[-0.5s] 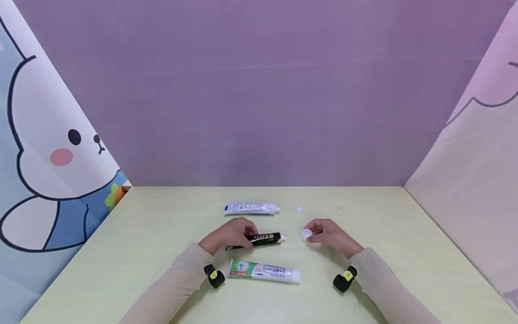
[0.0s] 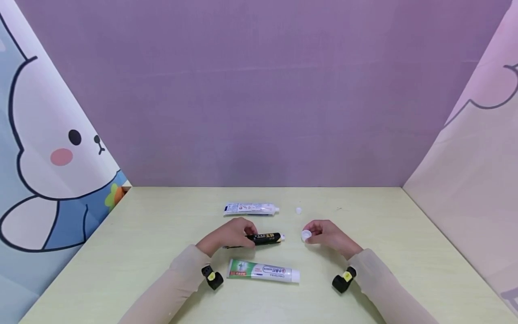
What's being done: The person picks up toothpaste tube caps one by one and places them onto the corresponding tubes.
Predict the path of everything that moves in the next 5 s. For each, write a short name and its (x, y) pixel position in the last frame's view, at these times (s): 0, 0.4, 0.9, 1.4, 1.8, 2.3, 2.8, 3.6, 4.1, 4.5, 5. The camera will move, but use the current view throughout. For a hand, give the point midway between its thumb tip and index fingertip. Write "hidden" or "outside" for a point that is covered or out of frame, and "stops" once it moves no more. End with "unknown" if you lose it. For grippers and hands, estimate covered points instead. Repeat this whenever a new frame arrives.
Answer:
black toothpaste tube: (255, 239) (254, 238) (254, 234) (255, 233) (259, 234) (263, 237) stops
left hand: (254, 242) (254, 242) (253, 238) (254, 237) (259, 238) (263, 240) stops
right hand: (304, 237) (304, 237) (303, 234) (301, 234) (298, 232) (294, 234) (291, 235) (294, 236) stops

